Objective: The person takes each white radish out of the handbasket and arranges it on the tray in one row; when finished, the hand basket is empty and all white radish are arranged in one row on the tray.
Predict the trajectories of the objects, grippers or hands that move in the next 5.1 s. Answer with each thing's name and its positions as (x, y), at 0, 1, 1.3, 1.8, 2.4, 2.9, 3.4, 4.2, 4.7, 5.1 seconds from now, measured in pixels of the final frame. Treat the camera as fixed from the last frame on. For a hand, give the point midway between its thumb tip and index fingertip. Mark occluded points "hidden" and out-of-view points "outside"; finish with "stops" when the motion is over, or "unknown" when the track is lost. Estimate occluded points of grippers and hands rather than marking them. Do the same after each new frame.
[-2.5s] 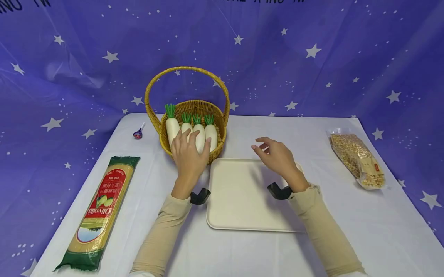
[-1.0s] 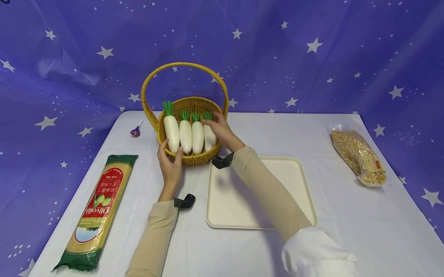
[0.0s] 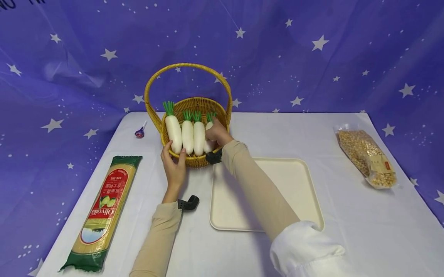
white radish with green top: (211, 133) (205, 133) (207, 139) (222, 183) (220, 195) stops
right hand: (210, 126) (201, 126) (207, 134) (220, 182) (216, 192) (217, 192) (220, 190) (222, 138) (212, 113) (207, 119)

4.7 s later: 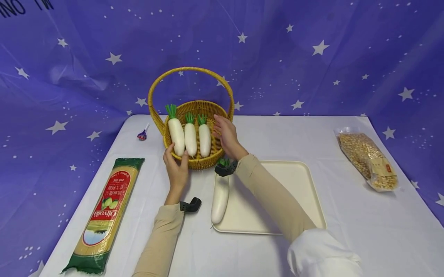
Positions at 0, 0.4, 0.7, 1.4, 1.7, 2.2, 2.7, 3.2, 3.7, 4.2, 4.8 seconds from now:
white radish with green top: (205, 140) (205, 140) (205, 140) (203, 139) (201, 139) (202, 138) (202, 133) (211, 127) (247, 166) (256, 200) (253, 200)
right hand: (215, 115) (209, 121) (210, 129) (205, 133) (201, 134) (200, 134) (201, 128) (213, 125) (245, 164) (254, 198) (250, 197)

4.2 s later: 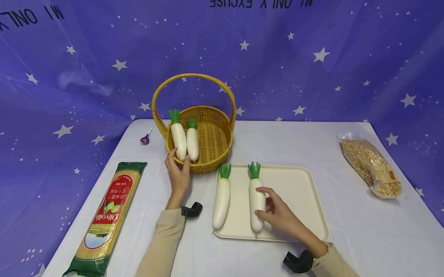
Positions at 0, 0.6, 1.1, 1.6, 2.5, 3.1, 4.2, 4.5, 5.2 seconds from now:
right hand: (255, 202) (251, 202) (251, 201) (253, 198) (218, 145) (201, 123) (195, 139) (192, 138) (186, 136)

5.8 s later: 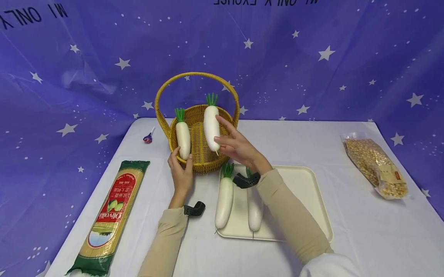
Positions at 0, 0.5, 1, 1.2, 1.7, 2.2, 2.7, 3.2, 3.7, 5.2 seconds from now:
white radish with green top: (212, 128) (261, 162) (293, 200) (286, 204) (283, 203) (280, 204) (278, 204) (270, 206) (270, 206) (288, 205)
right hand: (215, 128) (267, 167) (294, 204) (291, 209) (287, 209) (285, 213) (285, 211) (287, 201) (274, 199) (287, 202)

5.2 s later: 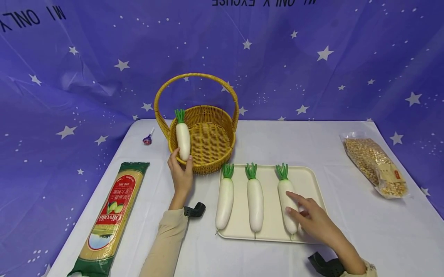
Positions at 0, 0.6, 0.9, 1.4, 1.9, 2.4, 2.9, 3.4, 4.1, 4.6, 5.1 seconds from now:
white radish with green top: (183, 141) (183, 141) (183, 141) (183, 141) (183, 141) (183, 141) (184, 140) (183, 141) (184, 140) (187, 137) (201, 131)
right hand: (287, 202) (292, 193) (274, 191) (210, 164) (195, 119) (192, 127) (190, 139) (187, 143) (184, 140) (184, 135) (200, 129)

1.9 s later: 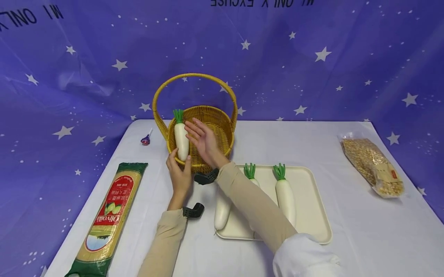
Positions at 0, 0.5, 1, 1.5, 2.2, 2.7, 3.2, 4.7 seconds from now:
white radish with green top: (181, 141) (181, 141) (182, 140) (181, 141) (183, 141) (186, 137) (200, 131) (319, 208)
right hand: (194, 119) (190, 127) (188, 140) (185, 143) (183, 140) (183, 135) (199, 129) (318, 209)

